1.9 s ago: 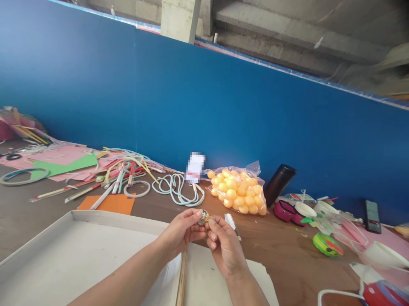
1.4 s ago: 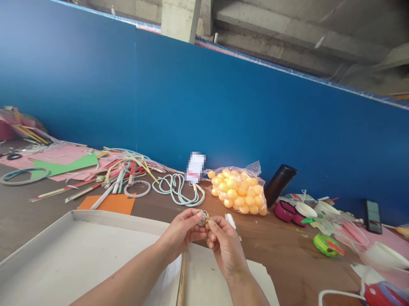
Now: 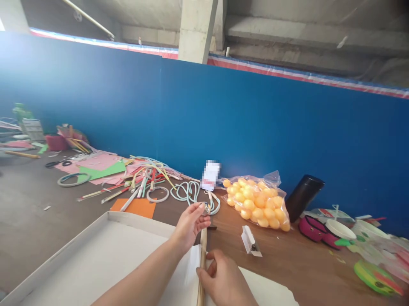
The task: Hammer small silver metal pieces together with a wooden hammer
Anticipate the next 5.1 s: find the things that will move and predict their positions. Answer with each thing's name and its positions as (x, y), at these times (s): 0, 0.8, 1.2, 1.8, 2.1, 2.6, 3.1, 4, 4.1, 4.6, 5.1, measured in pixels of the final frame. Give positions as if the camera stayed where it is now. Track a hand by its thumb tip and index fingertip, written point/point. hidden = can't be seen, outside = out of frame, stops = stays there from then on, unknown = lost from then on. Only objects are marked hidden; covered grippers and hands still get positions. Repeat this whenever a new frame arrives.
small ball studded with silver tacks: (206, 209) (210, 214) (209, 214) (206, 208) (200, 203) stops
wooden-handled hammer: (202, 268) (205, 268) (203, 270) (217, 275) (227, 252) (220, 239) (219, 239) (219, 239) (221, 238) (216, 240) (217, 240)
left hand: (204, 205)/(205, 206) (212, 215)/(210, 209) (212, 215)/(208, 209) (204, 207)/(203, 203) (197, 203)/(198, 202) stops
right hand: (203, 268)/(205, 262) (197, 275)/(206, 256) (200, 264)/(203, 254) (215, 259)/(209, 255) (224, 237)/(221, 228) (221, 248)/(223, 224) (220, 249)/(222, 224) (221, 249)/(222, 224) (221, 249)/(224, 224) (220, 251)/(222, 226) (218, 252)/(220, 227)

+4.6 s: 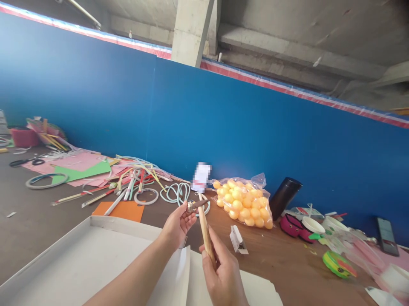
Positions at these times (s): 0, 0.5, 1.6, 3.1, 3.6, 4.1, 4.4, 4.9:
wooden-handled hammer: (207, 240) (208, 239) (216, 268) (212, 276) stops
red and blue plastic cup: outside outside outside hidden hidden (285, 305) (261, 265) (262, 250)
right hand: (209, 251)/(211, 226) (208, 252)/(210, 227) (214, 255)/(209, 253) unknown

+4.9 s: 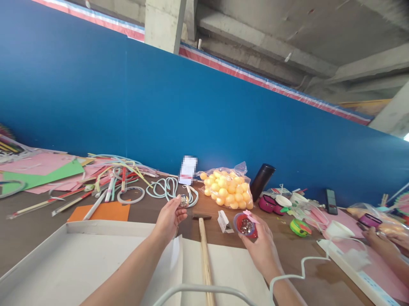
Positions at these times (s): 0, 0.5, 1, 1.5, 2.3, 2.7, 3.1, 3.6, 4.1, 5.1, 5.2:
red and blue plastic cup: (245, 226) (246, 224) (231, 228) (241, 226) (233, 221) (232, 221) (232, 221) (233, 219) (243, 219) (259, 217) (259, 215)
right hand: (243, 229)/(248, 213) (244, 229)/(253, 217) (230, 237)/(234, 221) (243, 234)/(243, 212) (242, 229)/(236, 208) stops

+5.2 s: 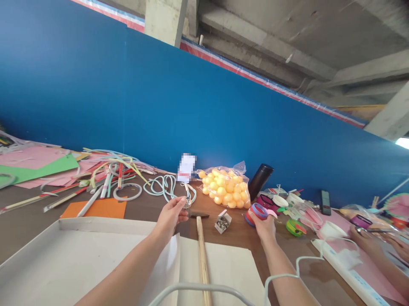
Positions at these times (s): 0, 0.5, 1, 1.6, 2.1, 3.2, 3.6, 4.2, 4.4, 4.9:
small white cardboard tack box: (222, 223) (222, 223) (222, 223) (215, 226) stops
right hand: (252, 210)/(261, 213) (253, 213)/(266, 212) (228, 213)/(227, 212) (221, 229)/(222, 228) (225, 221)/(223, 226) (235, 209)/(231, 206) (235, 208)/(228, 206) (236, 208)/(235, 205) (233, 209)/(234, 205) (213, 227)/(206, 227)

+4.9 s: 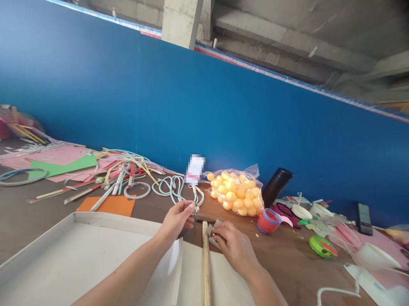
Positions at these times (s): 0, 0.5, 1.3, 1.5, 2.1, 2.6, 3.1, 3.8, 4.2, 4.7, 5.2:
small ball studded with silver tacks: (195, 209) (194, 208) (192, 204) (193, 204) (192, 203) (190, 202) (187, 204) (179, 225) (176, 221) (169, 218) (153, 213)
shallow white cardboard tray: (91, 262) (91, 262) (91, 262) (91, 262) (91, 262) (91, 262) (91, 262) (91, 262) (75, 285) (67, 290) (63, 294)
left hand: (194, 204)/(195, 204) (193, 203)/(194, 203) (188, 201)/(192, 199) (188, 201)/(193, 199) (188, 201)/(192, 200) (186, 200)/(190, 200) (184, 201)/(186, 201) (180, 223)/(179, 217) (176, 221)/(175, 214) (168, 217)/(167, 210) (153, 213)/(153, 208)
right hand: (218, 234)/(212, 234) (222, 233)/(218, 236) (225, 225)/(219, 225) (227, 219)/(225, 218) (217, 206)/(219, 203) (216, 212)/(215, 207) (193, 238)/(189, 241) (197, 248)/(191, 248) (187, 247)/(187, 241) (180, 243)/(178, 242) (186, 240)/(182, 236)

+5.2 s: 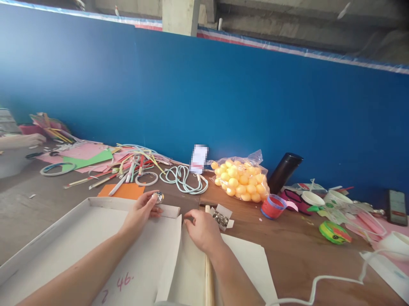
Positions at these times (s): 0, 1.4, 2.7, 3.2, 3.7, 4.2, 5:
small ball studded with silver tacks: (158, 196) (157, 195) (191, 180) (191, 188) (189, 186) (193, 187) (196, 194)
shallow white cardboard tray: (93, 252) (79, 248) (117, 196) stops
left hand: (158, 196)/(159, 192) (159, 192)/(159, 192) (186, 178)/(190, 179) (189, 185)/(193, 183) (186, 184)/(191, 181) (188, 185)/(195, 181) (193, 190)/(200, 186)
right hand: (188, 220)/(185, 217) (223, 210)/(222, 213) (202, 202)/(201, 198) (204, 200)/(207, 196) (205, 198)/(208, 198) (203, 194)/(203, 195) (202, 194)/(201, 195)

